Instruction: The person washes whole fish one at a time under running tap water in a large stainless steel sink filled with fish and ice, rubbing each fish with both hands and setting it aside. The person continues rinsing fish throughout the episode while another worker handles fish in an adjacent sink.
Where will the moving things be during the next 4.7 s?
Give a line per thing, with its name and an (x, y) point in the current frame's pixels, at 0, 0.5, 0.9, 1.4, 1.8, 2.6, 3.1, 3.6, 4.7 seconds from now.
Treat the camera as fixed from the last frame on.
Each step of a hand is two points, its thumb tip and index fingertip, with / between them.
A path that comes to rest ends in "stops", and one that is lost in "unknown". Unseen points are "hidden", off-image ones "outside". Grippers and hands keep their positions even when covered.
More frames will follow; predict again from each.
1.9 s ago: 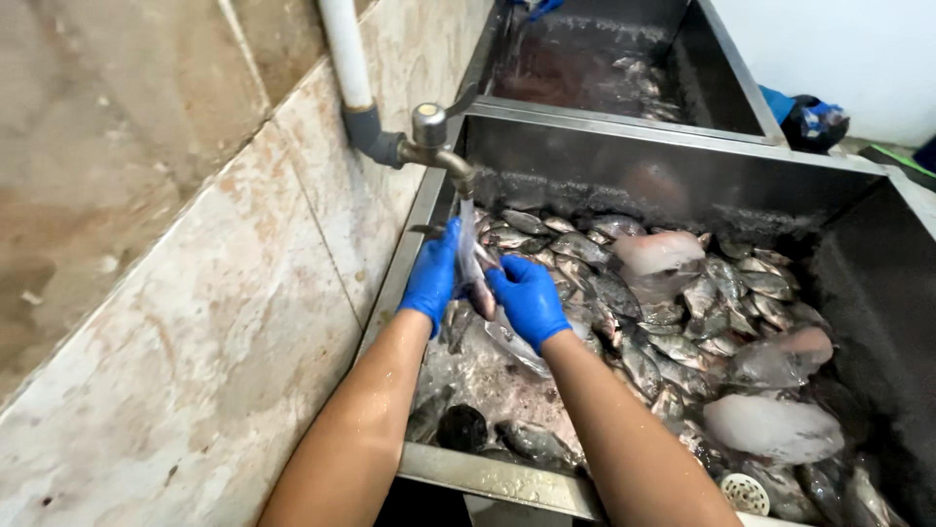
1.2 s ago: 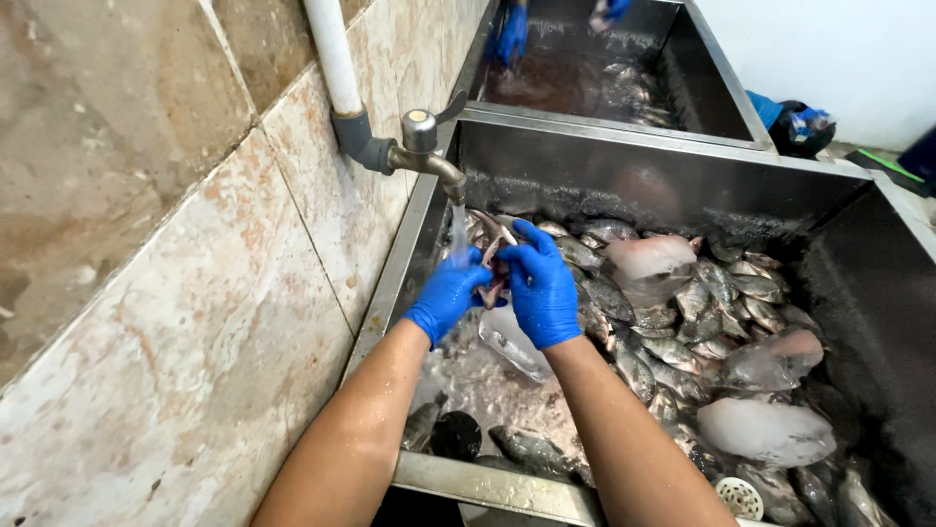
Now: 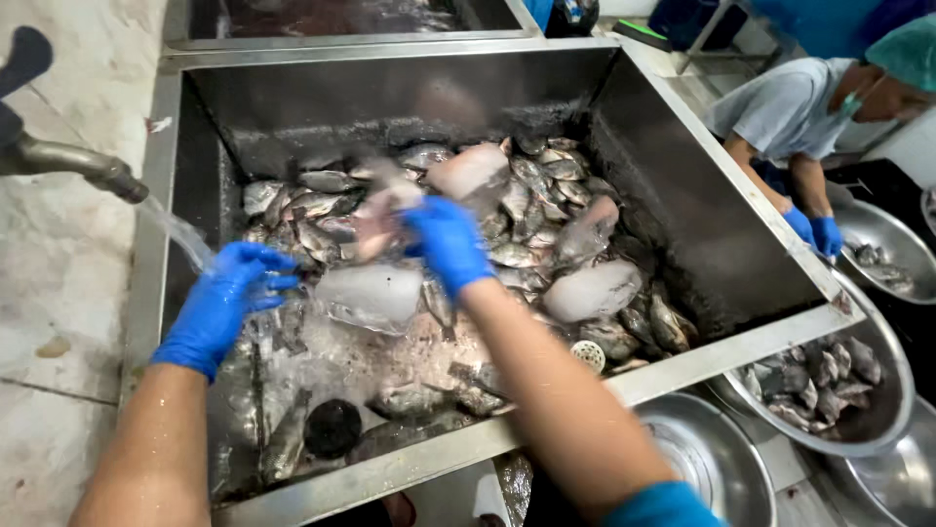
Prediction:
white perforated drain strainer: (586, 356) (586, 356) (586, 356) (586, 356) (609, 373) (410, 431) (487, 405) (548, 385) hidden
black round drain cap: (332, 427) (332, 427) (332, 427) (332, 427) (332, 427) hidden hidden (390, 385) hidden
small clear ice chunk: hidden (527, 350) (527, 350) (527, 350) (527, 350) (431, 334) (387, 350) (387, 350) (456, 334)
left hand: (270, 269)/(278, 263) (327, 335)/(301, 352) (312, 353)/(293, 356) (319, 362)/(294, 369) (327, 361)/(299, 374) (337, 345)/(312, 354) (325, 333)/(322, 338) (335, 338)/(337, 338) (323, 340)/(304, 354)

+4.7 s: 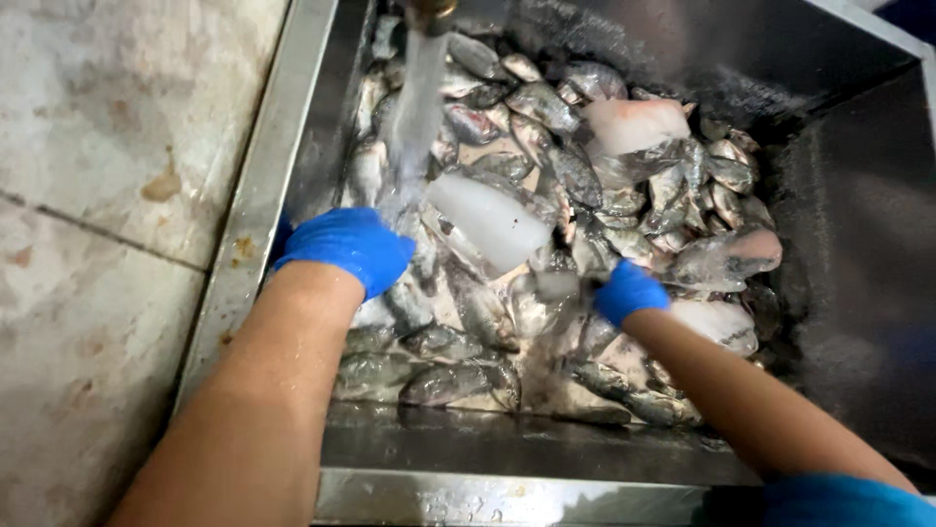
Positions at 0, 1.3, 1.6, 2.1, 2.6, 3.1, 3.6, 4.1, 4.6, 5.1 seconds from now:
small clear ice chunk: (544, 303) (413, 300) stops
long pinkish clear ice chunk: (724, 259) (724, 259) (724, 259) (724, 259) (724, 259) (609, 295) (629, 286) stops
left hand: (403, 240)/(371, 241) (391, 250)/(352, 248) (395, 252)/(361, 254) (402, 261)/(376, 266) (379, 281)/(354, 283) (389, 256)/(353, 251) (411, 240)/(380, 239) (404, 251)/(378, 246) stops
right hand: (592, 287)/(623, 273) (569, 386)/(584, 381) (673, 236)/(703, 219) (613, 292)/(639, 264) (748, 206)/(807, 183) (573, 234)/(603, 198) (565, 237)/(587, 199) (534, 340)/(526, 301) (534, 245)/(544, 236) (543, 323)/(528, 296)

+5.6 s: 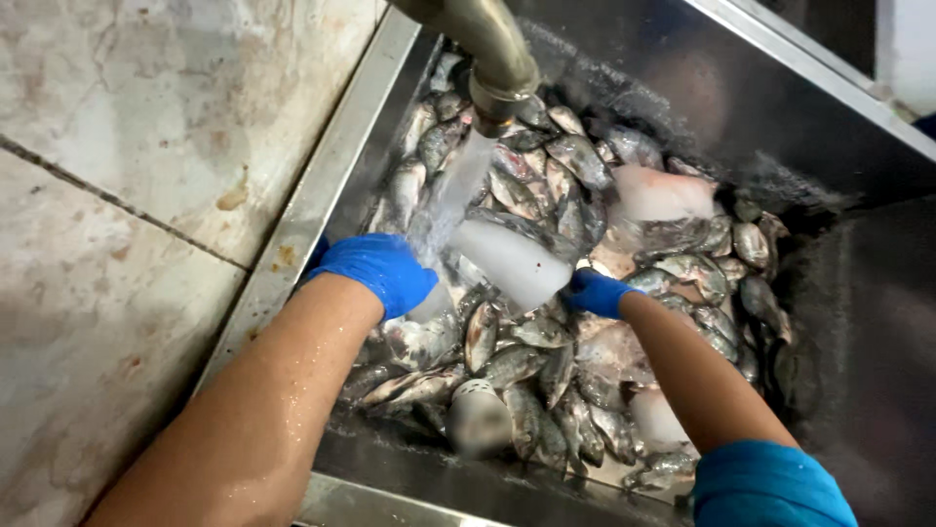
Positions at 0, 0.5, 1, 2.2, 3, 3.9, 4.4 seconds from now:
gutted gray fish: hidden hidden (535, 277) (419, 189) (456, 180) (485, 151) (465, 185)
left hand: (428, 277)/(407, 267) (428, 276)/(402, 266) (459, 295)/(436, 265) (423, 160)/(407, 182) (461, 189)/(471, 206) (466, 193)/(464, 190) (468, 140)/(468, 175)
right hand: (558, 291)/(562, 284) (601, 294)/(601, 293) (580, 283)/(572, 271) (431, 179)/(449, 174) (461, 188)/(466, 182) (482, 175)/(486, 174) (478, 179)/(499, 157)

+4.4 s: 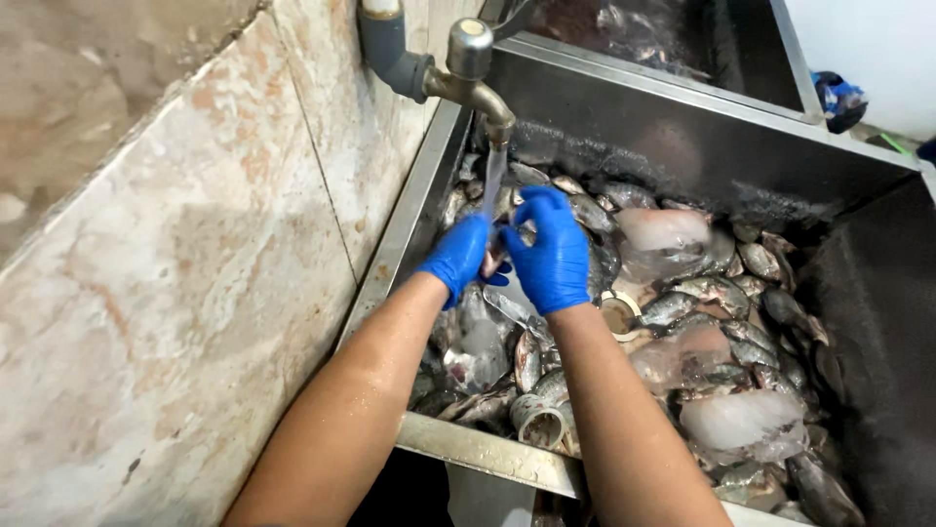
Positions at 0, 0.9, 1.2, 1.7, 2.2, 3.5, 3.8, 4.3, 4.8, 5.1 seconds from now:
gutted gray fish: (496, 246) (478, 217) (493, 217) (487, 227) (485, 220) (492, 203) (484, 219) (499, 219) (487, 234) (536, 265)
left hand: (493, 214)/(497, 242) (476, 220)/(488, 237) (504, 212)/(503, 228) (504, 231)/(492, 247) (479, 242)/(472, 229) (484, 239)/(482, 237) (476, 219)/(472, 222) (487, 209)/(492, 218) (472, 210)/(480, 220) (471, 225)/(464, 230)
right hand: (505, 235)/(518, 215) (469, 243)/(477, 223) (489, 243)/(485, 235) (474, 268)/(469, 266) (471, 267)/(472, 267) (498, 226)/(501, 225) (480, 236)/(488, 227) (512, 214)/(505, 217) (494, 218)/(497, 231) (564, 257)/(555, 253)

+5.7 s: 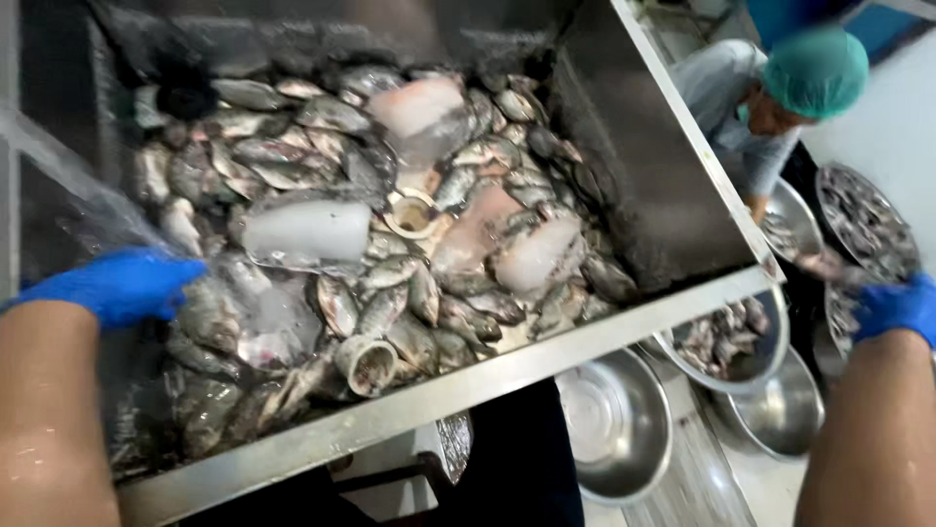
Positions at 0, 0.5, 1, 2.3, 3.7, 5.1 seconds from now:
gutted gray fish: hidden hidden hidden (202, 146) (252, 134) (218, 145)
left hand: (213, 268)/(197, 283) (229, 267)/(208, 270) (230, 272)/(209, 274) (225, 178)/(229, 188) (273, 182)/(283, 177) (193, 147)/(230, 185)
right hand: (861, 264)/(855, 270) (485, 264)/(478, 249) (405, 340)/(403, 322) (218, 195)/(236, 193) (268, 152)/(275, 149) (225, 191)/(228, 203)

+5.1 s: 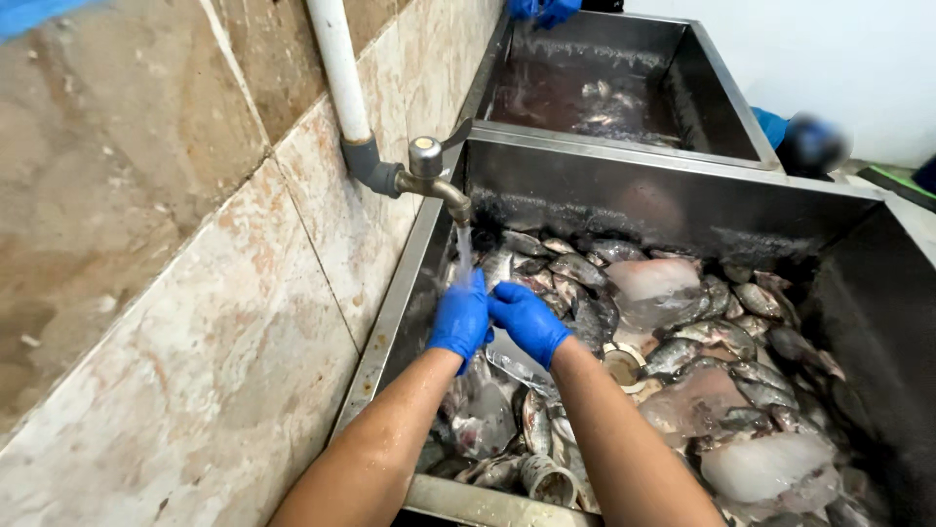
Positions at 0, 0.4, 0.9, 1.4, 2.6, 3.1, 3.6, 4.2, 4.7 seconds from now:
gutted gray fish: (494, 274) (501, 274) (481, 295) (469, 271) (485, 271) (492, 318) outside hidden hidden
gutted gray fish: hidden hidden hidden hidden hidden hidden hidden (614, 459) (595, 420)
left hand: (480, 271)/(488, 301) (488, 274)/(475, 284) (470, 268)/(457, 289) (466, 271)/(477, 270) (463, 264)/(480, 271) (465, 308)/(468, 327) (433, 344)/(428, 364) (456, 350)/(446, 347) (482, 353)/(462, 361)
right hand: (486, 305)/(484, 313) (487, 296)/(485, 309) (511, 290)/(509, 302) (466, 293)/(469, 288) (485, 292)/(484, 291) (498, 335)/(500, 336) outside (634, 442)/(654, 429) (604, 446)/(622, 446)

